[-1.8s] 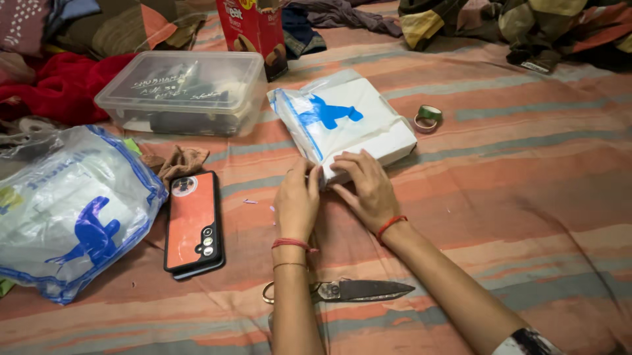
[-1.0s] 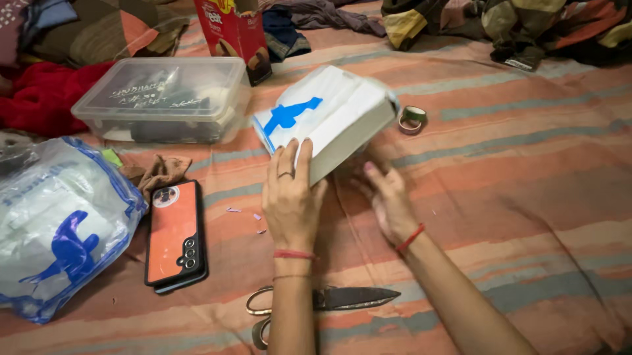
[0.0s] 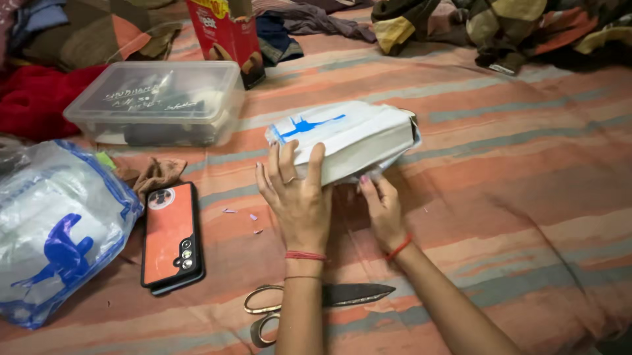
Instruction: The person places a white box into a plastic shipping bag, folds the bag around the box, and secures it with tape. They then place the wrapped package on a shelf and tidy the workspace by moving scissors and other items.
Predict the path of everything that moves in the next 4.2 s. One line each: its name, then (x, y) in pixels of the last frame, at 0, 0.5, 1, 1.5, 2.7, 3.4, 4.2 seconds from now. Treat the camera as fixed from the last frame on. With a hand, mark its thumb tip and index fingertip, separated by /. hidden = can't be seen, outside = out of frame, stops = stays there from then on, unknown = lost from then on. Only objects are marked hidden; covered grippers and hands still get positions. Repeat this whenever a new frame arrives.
white box in a plastic shipping bag with blue logo: (346, 141) (337, 162) (336, 161) (367, 142) (372, 166) (363, 159) (384, 142)
left hand: (325, 178)/(320, 147) (357, 207)/(351, 171) (376, 199)/(377, 157) (364, 192)/(333, 158) (372, 189)/(359, 204) (396, 205)/(386, 207) (394, 198)/(390, 196)
right hand: (370, 181)/(360, 189) (401, 167)/(400, 159) (407, 176)/(407, 172) (397, 194)/(399, 192) (362, 233)/(392, 181) (368, 220)/(410, 167) (391, 198)/(433, 155)

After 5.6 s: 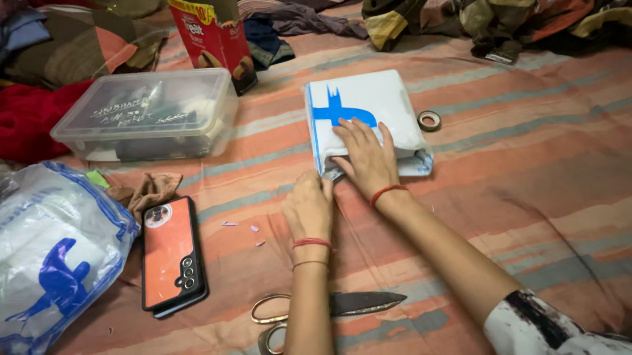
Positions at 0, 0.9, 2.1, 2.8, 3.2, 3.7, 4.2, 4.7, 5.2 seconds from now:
white box in a plastic shipping bag with blue logo: (363, 123) (363, 126) (413, 252) (369, 141) (363, 151) (371, 150) (372, 150) (373, 159) (372, 160)
left hand: (323, 177)/(315, 184) (334, 177)/(334, 163) (350, 175)/(346, 175) (326, 184)/(334, 177) (309, 181)/(311, 185) (371, 184)/(354, 160) (358, 166)/(354, 164) (332, 157)/(331, 156) (359, 215)/(350, 161)
right hand: (334, 158)/(336, 127) (392, 176)/(390, 168) (419, 178)/(416, 178) (423, 158)/(411, 158) (441, 140)/(408, 171) (452, 167)/(451, 163) (410, 179)/(397, 172) (386, 208)/(383, 233) (421, 191)/(403, 213)

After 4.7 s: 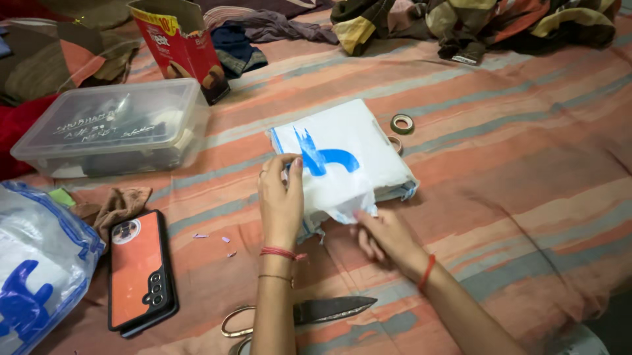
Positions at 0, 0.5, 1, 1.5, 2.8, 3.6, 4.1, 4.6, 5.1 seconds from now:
white box in a plastic shipping bag with blue logo: (341, 163) (341, 163) (340, 164) (340, 170) (344, 164) (345, 150) (346, 153) (336, 160) (344, 165)
left hand: (298, 162)/(298, 161) (330, 219)/(319, 166) (359, 208)/(353, 168) (360, 223)/(358, 172) (305, 205)/(310, 150) (318, 183)/(311, 151) (310, 192)/(308, 156) (302, 175)/(272, 163) (317, 186)/(283, 157)
right hand: (356, 211)/(355, 235) (389, 192)/(374, 214) (386, 200)/(385, 220) (373, 230)/(376, 247) (412, 206)/(420, 197) (375, 216)/(377, 223) (399, 200)/(395, 221) (428, 163)/(408, 167) (399, 164)/(391, 152)

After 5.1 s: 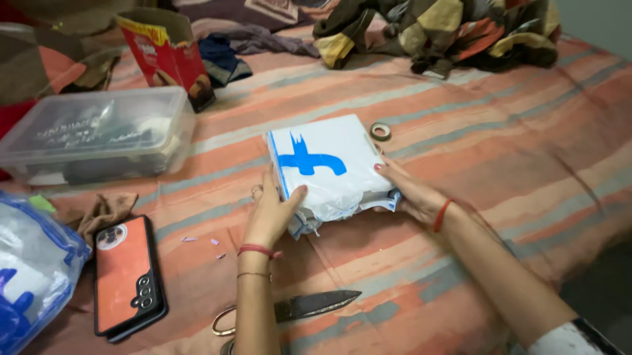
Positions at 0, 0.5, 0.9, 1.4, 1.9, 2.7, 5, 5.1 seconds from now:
white box in a plastic shipping bag with blue logo: (329, 170) (460, 183) (449, 190) (439, 192) outside hidden hidden hidden
left hand: (305, 189)/(270, 163) (392, 231)/(377, 198) (394, 270)/(375, 239) (411, 194)/(382, 189) outside unknown
right hand: (380, 168)/(372, 157) (540, 215)/(506, 207) (494, 211)/(472, 208) (483, 211)/(463, 211) outside unknown

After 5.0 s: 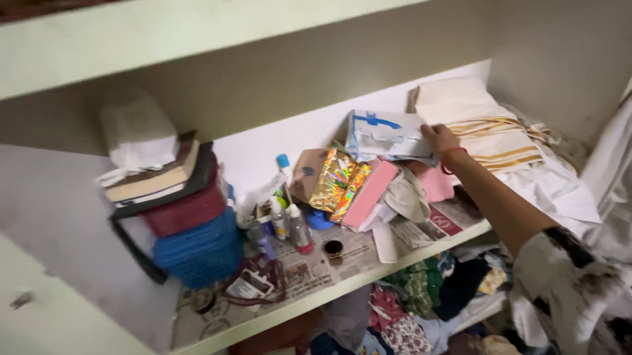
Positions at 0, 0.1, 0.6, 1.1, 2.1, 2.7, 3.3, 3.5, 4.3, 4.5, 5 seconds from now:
left hand: (310, 336)/(316, 335) (316, 329)/(323, 328) (345, 274)/(355, 270) outside unknown
right hand: (423, 129)/(432, 133) (423, 126)/(429, 131) (456, 166)/(467, 142) outside unknown

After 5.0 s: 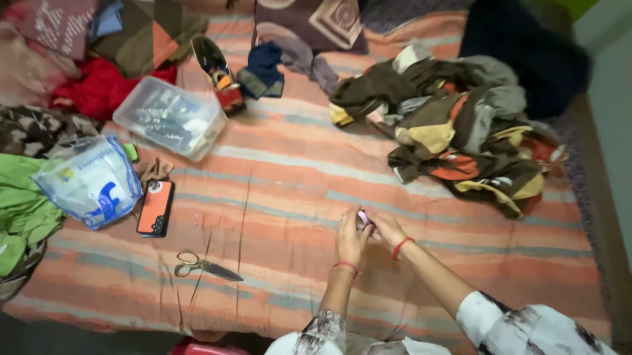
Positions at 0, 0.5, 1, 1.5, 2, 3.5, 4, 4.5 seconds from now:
green tape roll: (366, 220) (399, 254) (373, 259) (292, 223) (330, 208) outside hidden hidden
pink tape roll: (361, 218) (397, 261) (372, 273) (278, 232) (307, 210) outside hidden hidden
left hand: (370, 225)/(359, 205) (405, 262)/(388, 241) (377, 270)/(367, 251) (292, 237)/(285, 217) (327, 217)/(325, 206) outside unknown
right hand: (368, 211)/(361, 215) (402, 240)/(387, 242) (375, 246)/(362, 250) (294, 226)/(290, 229) (353, 205)/(332, 209) outside unknown

